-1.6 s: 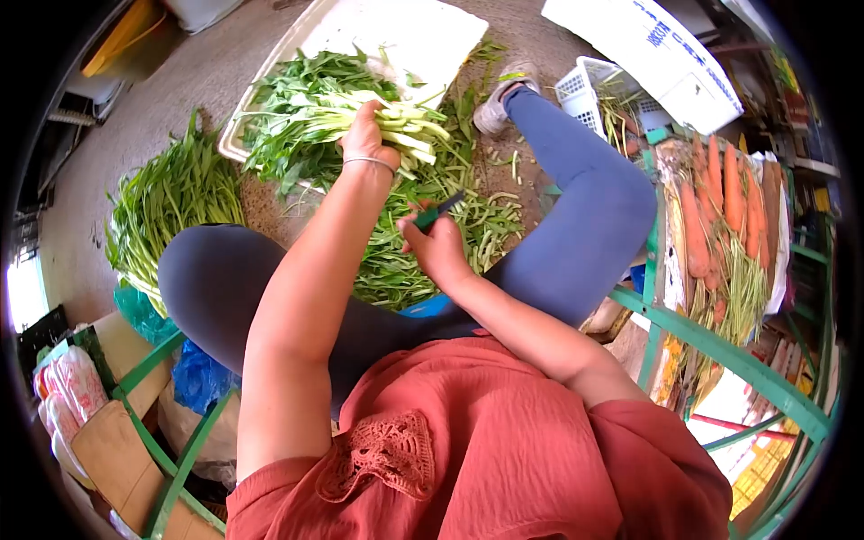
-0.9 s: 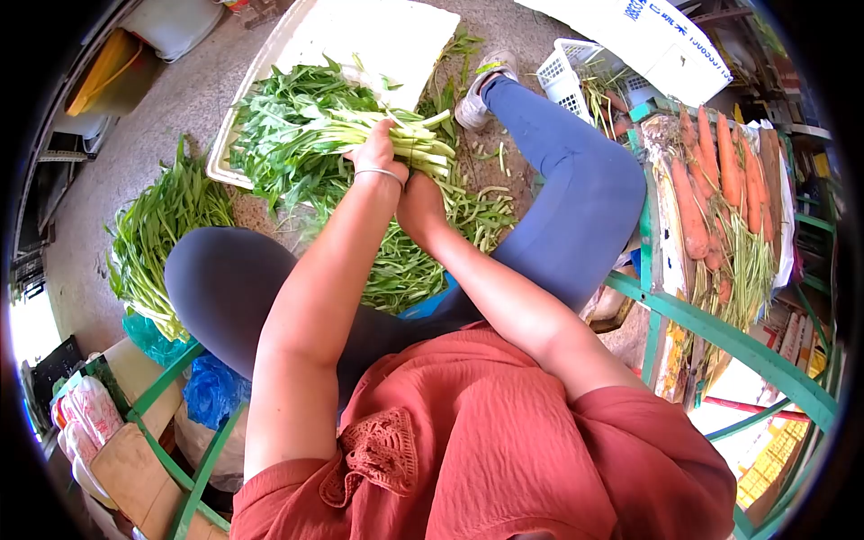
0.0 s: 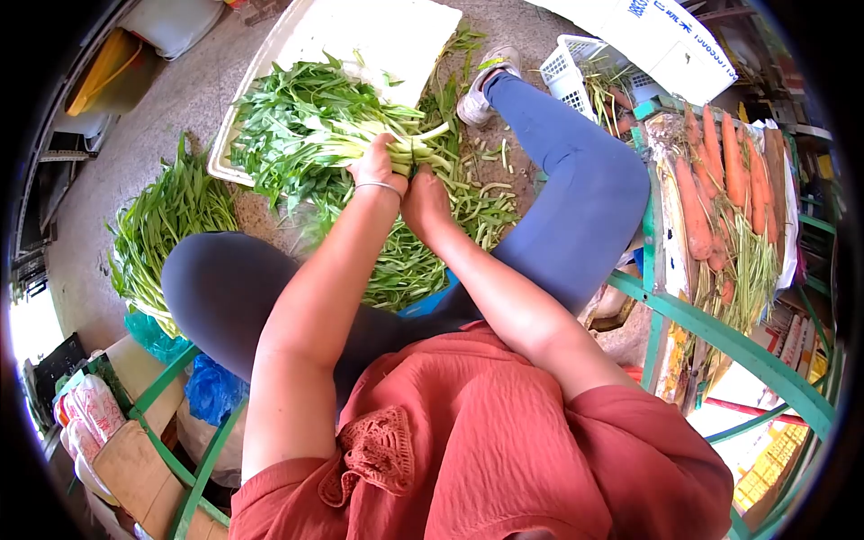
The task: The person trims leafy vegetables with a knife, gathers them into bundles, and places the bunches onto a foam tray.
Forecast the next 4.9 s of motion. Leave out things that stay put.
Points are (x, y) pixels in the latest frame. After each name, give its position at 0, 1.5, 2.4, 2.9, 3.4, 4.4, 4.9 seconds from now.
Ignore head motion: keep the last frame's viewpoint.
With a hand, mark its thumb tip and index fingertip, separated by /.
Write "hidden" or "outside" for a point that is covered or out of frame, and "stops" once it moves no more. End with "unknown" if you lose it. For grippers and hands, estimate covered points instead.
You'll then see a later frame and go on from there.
small green-handled knife: hidden (378, 163) (391, 171) (377, 176) (386, 189) (401, 211) hidden
bunch of water spinach: (340, 148) (303, 156) (310, 148) (301, 153) (276, 160) (256, 162) (300, 172)
left hand: (387, 133)/(390, 134) (320, 142)/(337, 126) (318, 133)/(336, 119) (320, 134)/(331, 126) (299, 133)/(307, 123) (289, 133)/(297, 123) (377, 196)/(356, 187)
right hand: (409, 185)/(418, 182) (387, 181)/(397, 147) (388, 189)/(411, 142) (380, 193)/(403, 142) (397, 216)/(413, 196) (396, 217)/(405, 207) (335, 215)/(363, 206)

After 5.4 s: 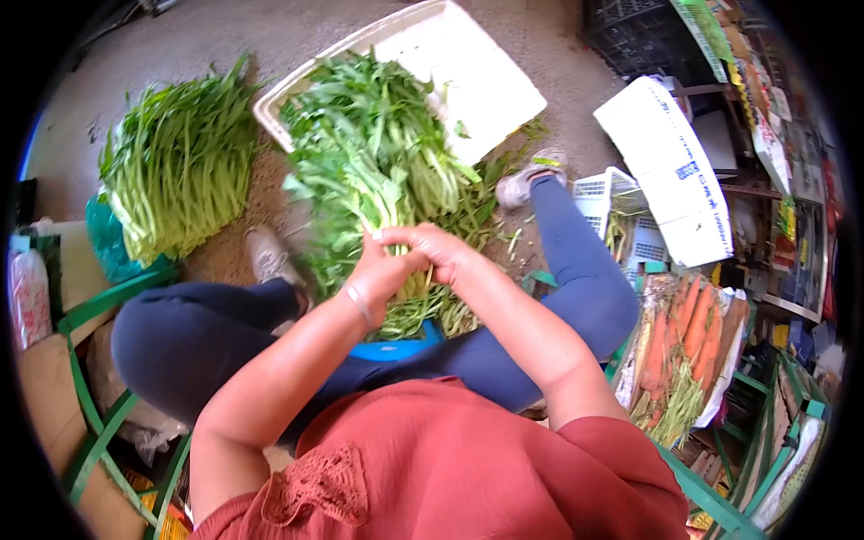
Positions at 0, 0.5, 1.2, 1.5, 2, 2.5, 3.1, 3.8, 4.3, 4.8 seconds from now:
bunch of water spinach: (365, 196) (505, 12) (479, 53) (476, 47) (481, 64) stops
bunch of water spinach: hidden hidden hidden hidden hidden (333, 184) (310, 174) (303, 160) (302, 159) (320, 160)
left hand: (422, 260)/(403, 239) (435, 235)/(418, 195) (410, 214)/(405, 206) (407, 218)/(405, 210) (370, 238)/(367, 225) (353, 204)/(358, 210) (341, 206)/(340, 205) (315, 179)/(317, 179) (325, 181)/(330, 183) (342, 189)/(343, 192)
right hand: (381, 235)/(376, 244) (547, 93)/(534, 84) (497, 95)/(515, 73) (498, 92)/(523, 64) (422, 175)/(425, 182) (365, 224)/(365, 227) (396, 195)/(402, 195) (367, 286)/(377, 290) (408, 175)/(402, 181) (350, 206)/(355, 208)

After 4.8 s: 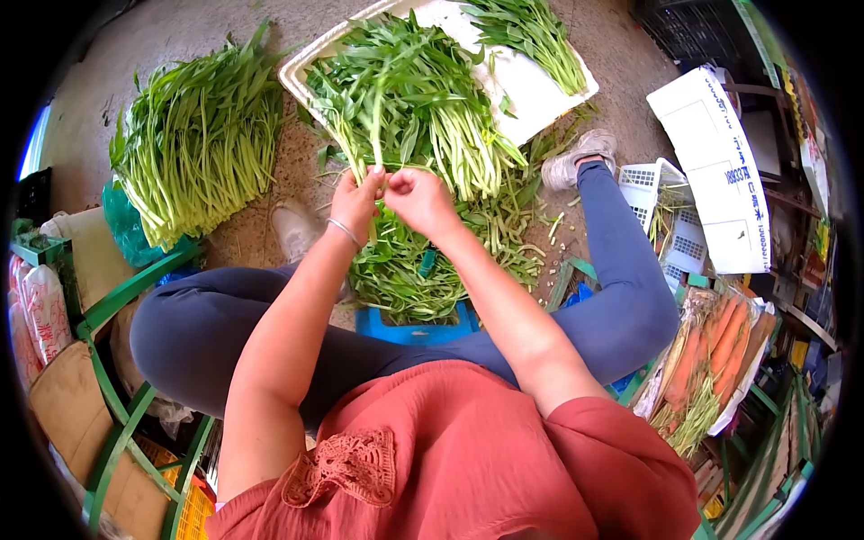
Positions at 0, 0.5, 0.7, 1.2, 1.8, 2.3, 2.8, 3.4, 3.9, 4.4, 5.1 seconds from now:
bunch of water spinach: (351, 138) (331, 150) (341, 151) (354, 151) (364, 149) (367, 153) (368, 157) (332, 140) (325, 142) (314, 155) (330, 157)
left hand: (376, 169)/(377, 173) (358, 170)/(354, 166) (375, 172)/(375, 171) (391, 178)/(381, 172) (398, 186)/(385, 177) (399, 193)/(384, 182) (400, 205)/(381, 192) (371, 175)/(354, 169) (357, 173)/(347, 173) (346, 175)/(337, 170) (366, 178)/(359, 175)
right hand: (385, 189)/(390, 191) (455, 145)/(463, 144) (426, 167)/(436, 166) (400, 204)/(413, 202) (407, 190)/(401, 200) (400, 208)/(402, 208) (412, 209)/(416, 203) (406, 257)/(410, 252) (452, 168)/(496, 152) (427, 208)/(446, 190) (435, 190)/(441, 185)

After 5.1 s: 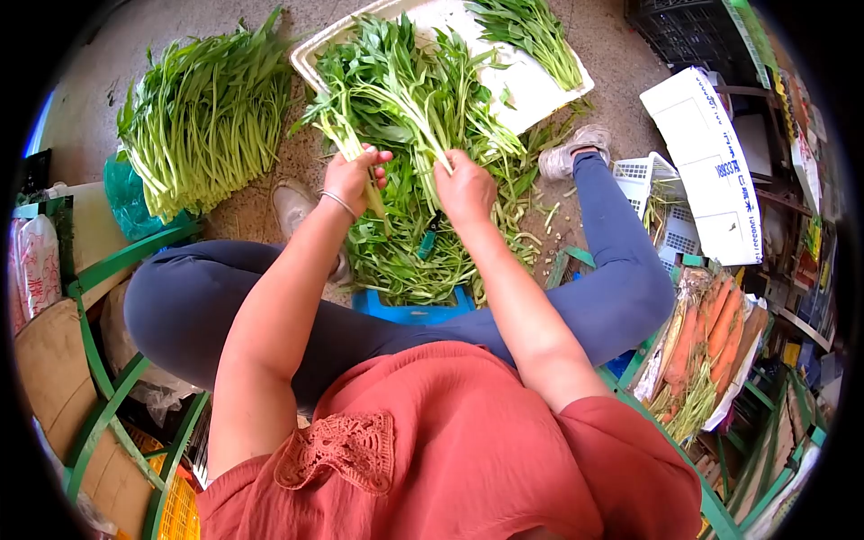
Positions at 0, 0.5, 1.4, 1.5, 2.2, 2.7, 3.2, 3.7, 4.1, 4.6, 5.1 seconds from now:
bunch of water spinach: (340, 130) (360, 133) (344, 130) (349, 132) (342, 127) (351, 134) (354, 136) (346, 127) (353, 128) (379, 131) (377, 126)
thin sprig with yellowed leaves: hidden hidden hidden hidden hidden hidden hidden (435, 159) (422, 192) (361, 213) hidden
left hand: (375, 150)/(367, 149) (389, 166)/(384, 158) (374, 157)/(370, 159) (385, 161)/(379, 161) (373, 158)/(367, 154) (385, 171)/(377, 167) (380, 173)/(377, 163) (375, 165)/(368, 158) (386, 166)/(382, 164) (408, 168)/(392, 181) (404, 170)/(401, 167)
right hand: (440, 165)/(446, 161) (414, 171)/(401, 191) (431, 188)/(439, 185) (415, 197)/(423, 193) (423, 196)/(433, 191) (391, 211)/(406, 206) (386, 180)/(388, 186) (441, 170)/(460, 166) (425, 197)/(435, 192) (400, 223)/(410, 216) (428, 278)/(433, 263)

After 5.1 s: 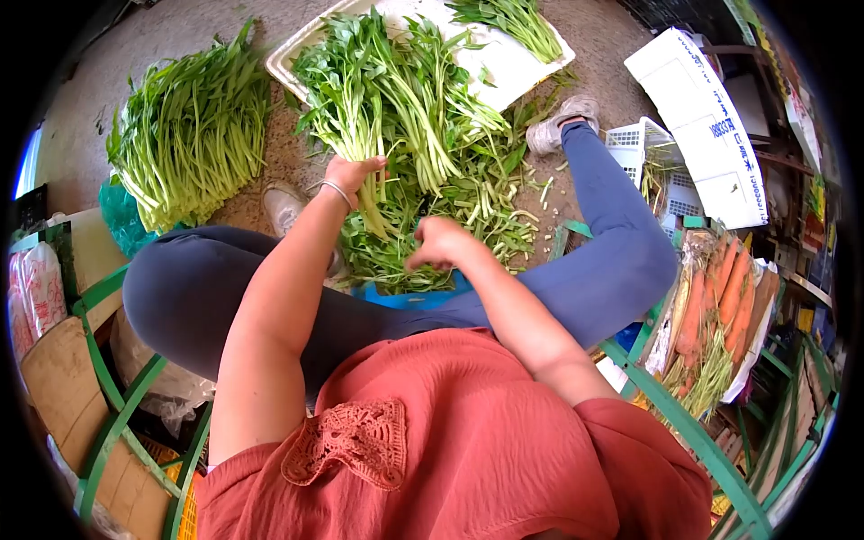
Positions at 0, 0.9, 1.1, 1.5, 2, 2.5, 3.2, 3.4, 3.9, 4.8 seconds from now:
bunch of water spinach: (352, 117) (346, 117) (346, 121) stops
left hand: (384, 158)/(381, 155) (375, 147)/(375, 151) (380, 158)/(378, 155) (375, 168)/(373, 154) (375, 165)/(372, 149) (377, 171)/(370, 155) (376, 169)/(378, 158) (372, 156)/(374, 157) (372, 137)/(373, 156) (374, 160)/(373, 157)
right hand: (418, 262)/(423, 247) (375, 172)/(384, 171) (385, 149)/(389, 159) (391, 138)/(394, 138) (377, 118)/(378, 119) (380, 127)/(386, 130) (385, 160)/(381, 161) (384, 166)/(382, 163) (390, 213)/(390, 211) (370, 196)/(373, 196)

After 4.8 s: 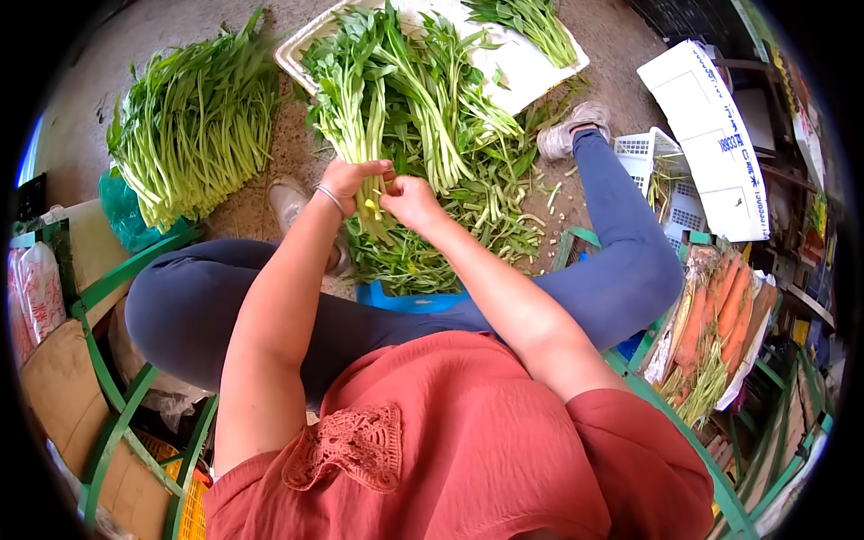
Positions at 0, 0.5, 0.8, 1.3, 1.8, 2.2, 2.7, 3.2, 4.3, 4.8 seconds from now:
bunch of water spinach: (354, 119) (342, 111) (330, 101) (357, 112) (354, 115) (352, 116) (351, 115) (354, 113) (365, 116) (367, 115)
left hand: (388, 162)/(386, 158) (380, 134)/(379, 127) (373, 130)/(368, 121) (392, 144)/(391, 147) (389, 157)/(389, 157) (386, 160)/(384, 157) (379, 159)/(380, 151) (379, 150)/(384, 138) (384, 158)/(397, 149) (385, 152)/(390, 159)
right hand: (382, 197)/(384, 198) (431, 200)/(440, 203) (442, 157)/(462, 149) (406, 179)/(411, 170) (393, 140)/(396, 151) (406, 232)/(408, 238) (426, 147)/(443, 134) (438, 138)/(442, 134) (397, 125)/(398, 130) (395, 170)/(402, 170)

